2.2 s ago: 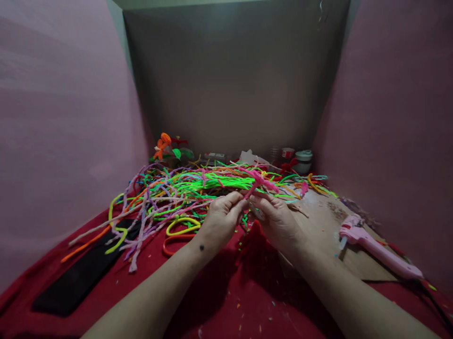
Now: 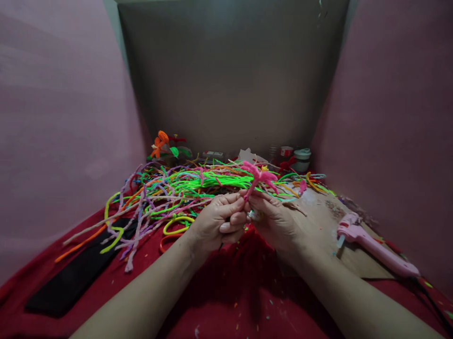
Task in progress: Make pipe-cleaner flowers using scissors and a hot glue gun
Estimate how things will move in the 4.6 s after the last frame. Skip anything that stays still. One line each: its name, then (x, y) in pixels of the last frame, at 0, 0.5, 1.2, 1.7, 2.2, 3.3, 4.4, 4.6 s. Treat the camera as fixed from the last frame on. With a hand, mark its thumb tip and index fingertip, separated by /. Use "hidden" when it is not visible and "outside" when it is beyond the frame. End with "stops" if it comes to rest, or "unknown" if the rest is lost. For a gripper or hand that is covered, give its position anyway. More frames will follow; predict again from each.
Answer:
pink pipe-cleaner flower: (258, 177) (258, 178) (257, 178) (259, 178) (248, 197) (242, 200) (243, 195) (242, 194)
left hand: (245, 200)/(249, 205) (253, 203)/(256, 210) (250, 199)/(245, 212) (250, 200)/(249, 210) (218, 173)/(215, 202) (235, 210)/(235, 158) (244, 211)/(248, 178) (236, 204)/(245, 178)
right hand: (252, 198)/(248, 194) (252, 199)/(249, 194) (250, 199)/(248, 194) (249, 198)/(241, 195) (245, 209)/(236, 214) (246, 212)/(235, 222) stops

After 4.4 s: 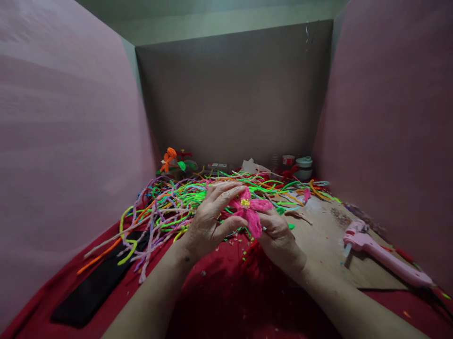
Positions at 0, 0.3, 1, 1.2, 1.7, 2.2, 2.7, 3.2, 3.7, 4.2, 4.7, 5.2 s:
pink pipe-cleaner flower: (246, 206) (246, 205) (266, 189) (262, 193) (260, 190) (260, 188) (262, 191) (262, 190) (262, 193) (260, 188) stops
left hand: (247, 221)/(249, 190) (240, 215)/(247, 191) (257, 220)/(253, 215) (250, 217)/(250, 220) (248, 212)/(249, 221) (250, 211)/(249, 220) (246, 216)/(246, 216) (254, 211)/(253, 219) (252, 220)/(254, 223) (251, 210)/(254, 218) (250, 217)/(254, 220) (251, 211)/(253, 220)
right hand: (246, 223)/(240, 231) (247, 222)/(241, 232) (259, 204)/(251, 204) (255, 207)/(248, 207) (251, 209)/(246, 204) (254, 209)/(249, 206) (253, 209)/(252, 206) (252, 208)/(248, 204) (251, 208)/(248, 206) (254, 209)/(250, 204) stops

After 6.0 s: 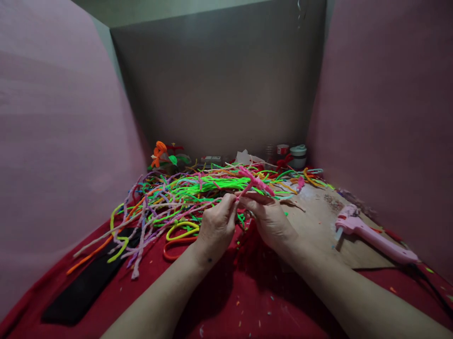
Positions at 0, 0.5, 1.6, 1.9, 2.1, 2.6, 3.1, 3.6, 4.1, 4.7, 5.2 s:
left hand: (236, 205)/(240, 210) (243, 201)/(242, 210) (242, 200)/(240, 209) (242, 202)/(243, 209) (244, 206)/(245, 211) (243, 202)/(239, 212) (243, 205)/(245, 210) (241, 201)/(242, 211) (247, 210)/(249, 204) (237, 213)/(238, 208) (237, 201)/(236, 213)

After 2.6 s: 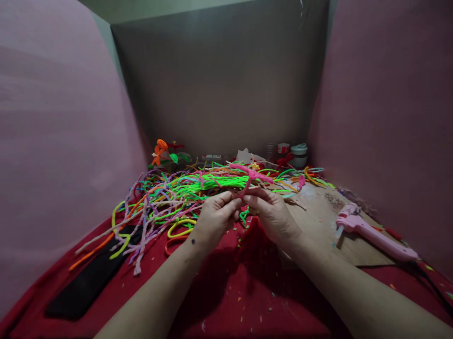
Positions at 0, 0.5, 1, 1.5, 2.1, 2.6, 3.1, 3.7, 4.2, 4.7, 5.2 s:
pink pipe-cleaner flower: (252, 175) (254, 175) (255, 175) (261, 174) (254, 184) (249, 178) (252, 177) (250, 176) (287, 149) (297, 149) (306, 149)
green pipe-cleaner leaf: hidden hidden hidden hidden hidden hidden hidden hidden (255, 206) (263, 207) (257, 177)
left hand: (244, 199)/(240, 210) (244, 202)/(246, 207) (243, 198)/(243, 208) (248, 207)/(250, 202) (238, 211)/(239, 206) (238, 199)/(237, 210) (243, 205)/(244, 211) (240, 201)/(239, 209) (236, 198)/(240, 198) (250, 209)/(251, 216) (254, 195)/(253, 199)
right hand: (245, 199)/(243, 194) (247, 200)/(246, 193) (245, 199)/(245, 193) (248, 197)/(250, 191) (241, 199)/(240, 197) (237, 202)/(237, 197) (242, 199)/(242, 195) (242, 202)/(239, 194) (272, 170)/(271, 169) (283, 169)/(280, 168) (293, 177)/(288, 176)

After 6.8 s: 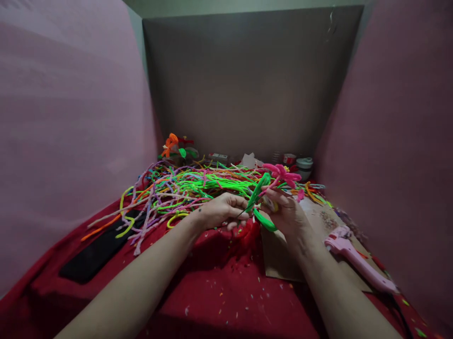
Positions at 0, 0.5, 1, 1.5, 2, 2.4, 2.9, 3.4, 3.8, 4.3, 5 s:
pink pipe-cleaner flower: (281, 175) (292, 174) (284, 175) (281, 175) (267, 180) (271, 178) (267, 181) stops
green pipe-cleaner leaf: (258, 190) (222, 166) (245, 182) (247, 186) (252, 190) (251, 187) (246, 173) (250, 175) (250, 176) (250, 174) (250, 172)
left hand: (249, 218)/(247, 218) (232, 186)/(228, 191) (244, 205)/(237, 208) (245, 205)/(238, 210) (247, 211)/(243, 214) (245, 204)/(242, 210) (248, 199)/(247, 200) (249, 200)/(247, 204) (245, 202)/(248, 205) (243, 205)/(249, 205) (242, 203)/(248, 200)
right hand: (266, 193)/(265, 190) (276, 190)/(275, 190) (268, 199)/(267, 195) (266, 195)/(266, 191) (256, 202)/(256, 199) (258, 199)/(258, 196) (252, 201)/(254, 196) (250, 201)/(249, 199) (249, 201)/(247, 199) (248, 201)/(247, 198) (244, 203)/(243, 196)

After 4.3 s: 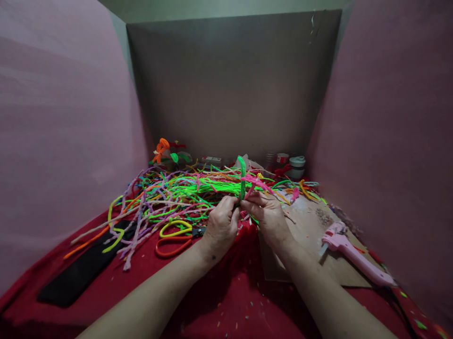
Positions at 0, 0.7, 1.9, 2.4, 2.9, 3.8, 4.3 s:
pink pipe-cleaner flower: (256, 183) (258, 181) (264, 190) (260, 192) (262, 184) (258, 187) (254, 178)
green pipe-cleaner leaf: (243, 176) (243, 173) (261, 180) (276, 192) (266, 192) (273, 207) (260, 189)
left hand: (238, 208)/(244, 208) (237, 206)/(243, 203) (244, 206)/(240, 211) (243, 216)/(242, 219) (240, 206)/(244, 212) (242, 214)/(238, 226) (239, 209)/(245, 214)
right hand: (243, 203)/(242, 201) (239, 206)/(238, 199) (244, 207)/(245, 199) (242, 211)/(237, 197) (242, 202)/(242, 198) (244, 213)/(244, 209) (243, 205)/(244, 198)

